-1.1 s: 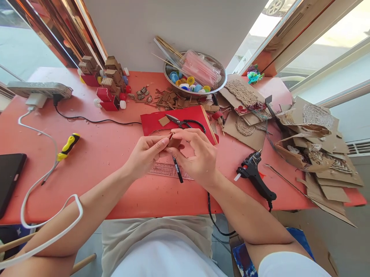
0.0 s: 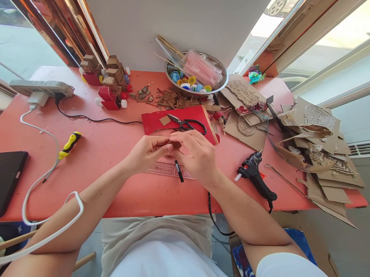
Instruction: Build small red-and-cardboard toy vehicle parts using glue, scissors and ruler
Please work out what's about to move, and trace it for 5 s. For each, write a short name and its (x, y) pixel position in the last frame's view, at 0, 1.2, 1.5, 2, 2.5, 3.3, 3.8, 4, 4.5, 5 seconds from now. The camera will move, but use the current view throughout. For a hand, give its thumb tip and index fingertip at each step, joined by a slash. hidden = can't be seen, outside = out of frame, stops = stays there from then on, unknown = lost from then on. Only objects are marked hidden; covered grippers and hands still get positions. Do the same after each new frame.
folded red-and-brown cardboard strip: (175, 145) (168, 149) (168, 144) (171, 143) (167, 140) (167, 133) (166, 132) (169, 136) (164, 134) (174, 138)
left hand: (185, 148)/(180, 155) (181, 142)/(168, 153) (177, 136)/(162, 149) (178, 141)/(165, 155) (176, 139)/(164, 144) (164, 126)/(156, 139) (160, 120)/(159, 134) (161, 122)/(156, 136) (158, 119)/(151, 138) (168, 138)/(175, 135)
right hand: (167, 145)/(165, 144) (172, 136)/(163, 153) (164, 141)/(176, 158) (167, 142)/(180, 157) (177, 133)/(172, 136) (172, 139)/(177, 134) (173, 133)/(174, 140) (164, 140)/(180, 135) (166, 143)/(164, 146) (171, 132)/(175, 138)

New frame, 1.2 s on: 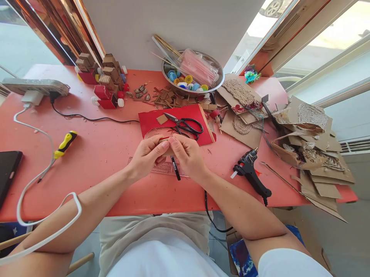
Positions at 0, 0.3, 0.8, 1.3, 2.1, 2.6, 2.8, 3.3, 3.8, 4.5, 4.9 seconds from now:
folded red-and-brown cardboard strip: (165, 148) (164, 142) (167, 141) (164, 139) (164, 132) (163, 131) (165, 134) (161, 133) (171, 136) (166, 127) (166, 132)
left hand: (177, 140)/(164, 151) (172, 134)/(159, 147) (173, 139)/(162, 153) (173, 138)/(162, 143) (159, 124)/(153, 138) (156, 118)/(156, 132) (156, 120)/(153, 135) (153, 118)/(148, 137) (164, 137)/(171, 134) (162, 124)/(156, 122) (161, 136)/(161, 126)
right hand: (168, 134)/(160, 152) (160, 139)/(173, 157) (163, 141)/(177, 155) (173, 131)/(169, 135) (169, 138)/(174, 132) (169, 132)/(171, 139) (160, 138)/(177, 134) (163, 142)/(162, 145) (167, 130)/(172, 136) (161, 137)/(165, 124) (163, 138)/(166, 133)

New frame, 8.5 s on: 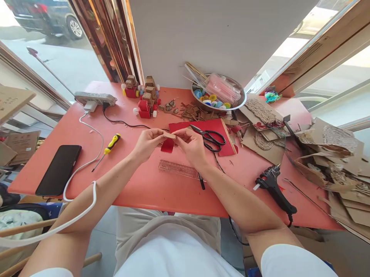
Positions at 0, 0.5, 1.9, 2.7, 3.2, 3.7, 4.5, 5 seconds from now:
folded red-and-brown cardboard strip: (168, 142) (169, 141) (170, 154) (168, 148) (170, 155) (167, 151) (166, 152) (164, 148)
left hand: (174, 136)/(166, 138) (174, 136)/(169, 138) (171, 144)/(173, 152) (173, 140)/(171, 145) (182, 148)/(170, 151) (180, 142)/(168, 147) (176, 146)/(168, 143) (167, 147)/(165, 138)
right hand: (166, 135)/(170, 137) (167, 137)/(172, 137) (167, 150)/(172, 150) (171, 141)/(173, 144) (172, 142)/(184, 148) (174, 135)/(186, 147) (167, 140)/(177, 152) (166, 149)/(160, 146)

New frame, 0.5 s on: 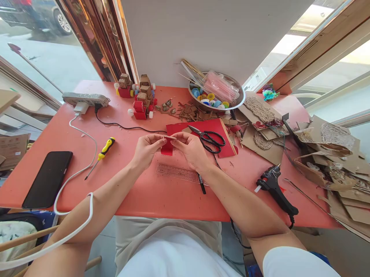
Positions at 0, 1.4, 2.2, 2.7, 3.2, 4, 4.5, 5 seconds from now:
folded red-and-brown cardboard strip: (167, 145) (168, 158) (166, 152) (169, 160) (165, 156) (164, 156) (162, 152) (163, 149)
left hand: (172, 140)/(166, 141) (169, 148)/(171, 156) (171, 144)/(169, 148) (181, 153)/(169, 155) (179, 147)/(166, 151) (174, 150)/(166, 146) (165, 150)/(162, 141) (158, 151)/(158, 146)
right hand: (164, 141)/(170, 139) (165, 156)/(170, 154) (169, 145)/(171, 148) (170, 146)/(183, 152) (172, 141)/(185, 151) (164, 143)/(175, 155) (163, 152)/(157, 149) (158, 155)/(167, 146)

